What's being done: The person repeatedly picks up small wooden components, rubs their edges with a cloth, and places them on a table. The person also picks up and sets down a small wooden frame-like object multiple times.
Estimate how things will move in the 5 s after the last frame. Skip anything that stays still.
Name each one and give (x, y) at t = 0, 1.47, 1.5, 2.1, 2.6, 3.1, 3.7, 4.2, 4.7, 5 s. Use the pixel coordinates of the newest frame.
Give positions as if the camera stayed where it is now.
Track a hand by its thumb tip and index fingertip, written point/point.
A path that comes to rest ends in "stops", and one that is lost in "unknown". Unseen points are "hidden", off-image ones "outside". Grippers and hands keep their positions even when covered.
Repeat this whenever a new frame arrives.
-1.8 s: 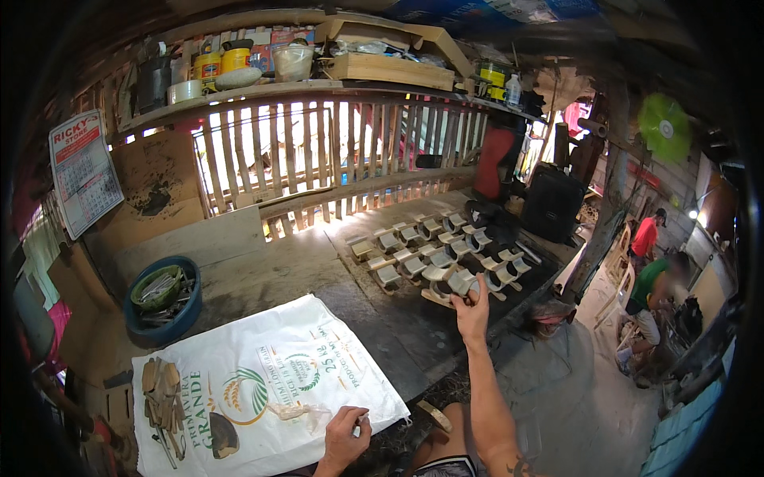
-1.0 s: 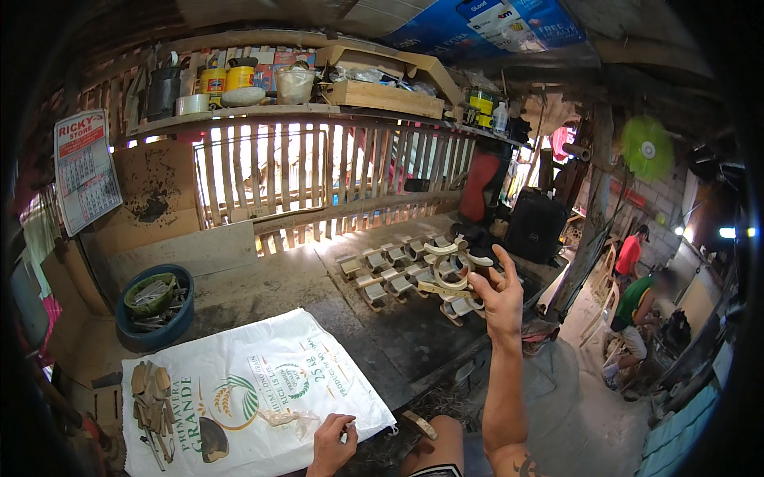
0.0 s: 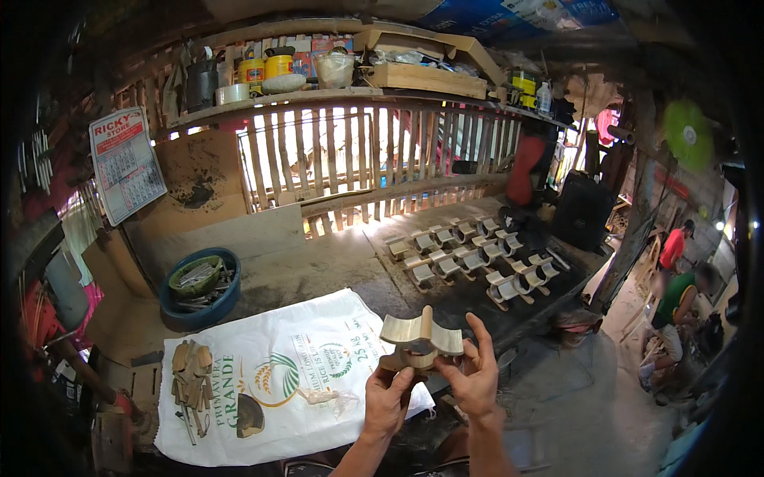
bamboo craft piece with ring and curved top: (420, 339) (394, 384) (394, 384) (378, 359) (382, 355) (470, 304) (479, 295) stops
left hand: (406, 369)/(407, 353) (374, 401)/(375, 384) (375, 401)/(375, 384) (360, 385)/(355, 360) (361, 376)/(365, 355) (383, 403)/(385, 395) stops
right hand: (433, 363)/(467, 316) (416, 359)/(414, 355) (416, 360)/(415, 357) (405, 391)/(406, 372) (405, 381)/(409, 361) (471, 319)/(478, 318) (477, 307)/(483, 308) (481, 314)/(487, 310) (490, 279)/(492, 277) (487, 284)/(488, 282)

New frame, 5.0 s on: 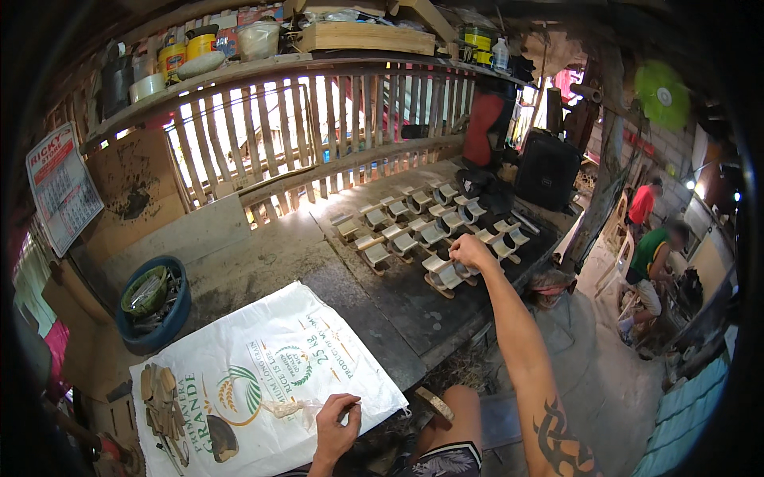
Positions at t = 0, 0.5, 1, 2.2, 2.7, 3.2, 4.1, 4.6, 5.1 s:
bamboo craft piece with ring and curved top: (442, 273) (442, 273) (442, 273) (443, 272) (443, 270) (444, 269) (483, 290) (463, 284) (442, 268)
right hand: (450, 257)/(451, 254) (452, 258)/(453, 256) (451, 249)/(455, 249) (453, 295)/(463, 281) (441, 287)/(462, 264) (445, 283)/(470, 263) (491, 308)/(481, 297) (464, 306)/(503, 280) (441, 281)/(475, 261)

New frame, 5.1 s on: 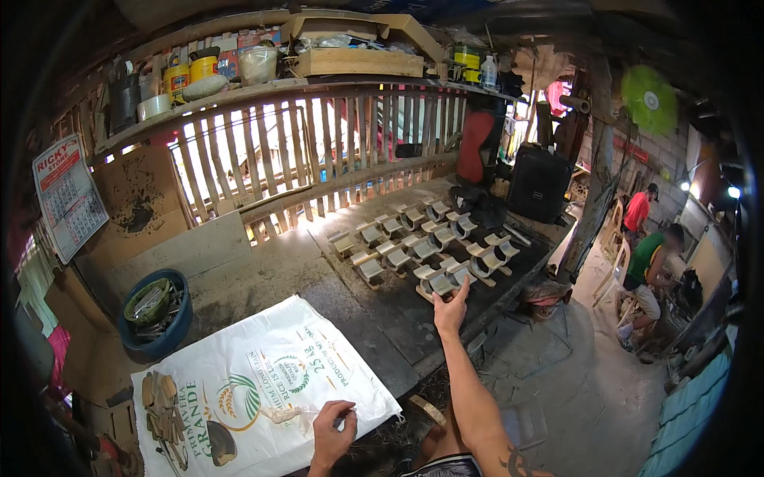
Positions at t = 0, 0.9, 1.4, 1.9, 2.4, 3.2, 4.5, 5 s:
left hand: (353, 414)/(352, 405) (352, 415)/(351, 406) (352, 414)/(352, 406) (353, 416)/(352, 408) (350, 414)/(349, 406) outside outside outside
right hand: (434, 294)/(467, 274) (433, 297)/(466, 278) (434, 299)/(466, 280) (433, 320)/(445, 304) (353, 388)/(352, 376) (346, 475)/(344, 473) outside (350, 476)/(350, 468)

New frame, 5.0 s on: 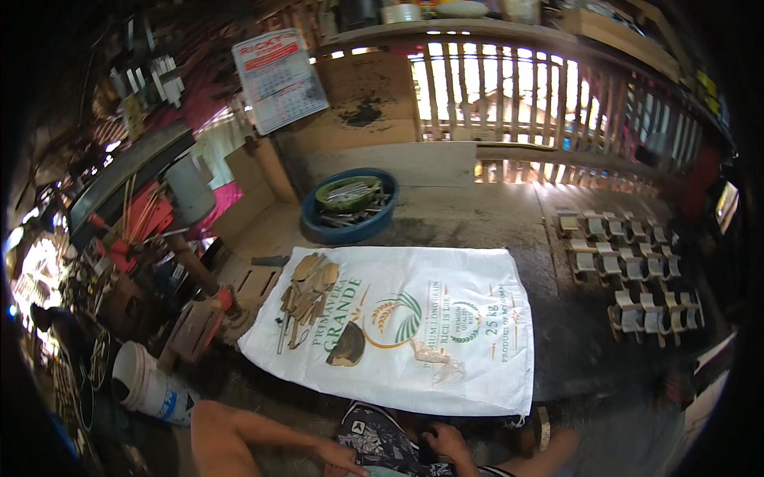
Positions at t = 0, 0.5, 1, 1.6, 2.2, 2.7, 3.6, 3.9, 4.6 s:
crumpled clear plastic wrapper: (438, 361) (438, 361) (438, 361) (439, 349) (520, 336) stops
left hand: outside (374, 475)/outside (373, 475)/outside (386, 405)/(384, 392) (398, 345)/(379, 317) (339, 263)/(317, 250) (388, 346)/(374, 324) (399, 362)/(385, 335) (398, 372)/(386, 352)
right hand: (422, 435)/(429, 427) (435, 434)/(444, 428) (413, 454)/(410, 447) (430, 357)/(437, 345) (480, 344)/(485, 332) (472, 359)/(477, 349) (460, 352)/(466, 345) (463, 357)/(469, 350) (469, 373)/(471, 364)

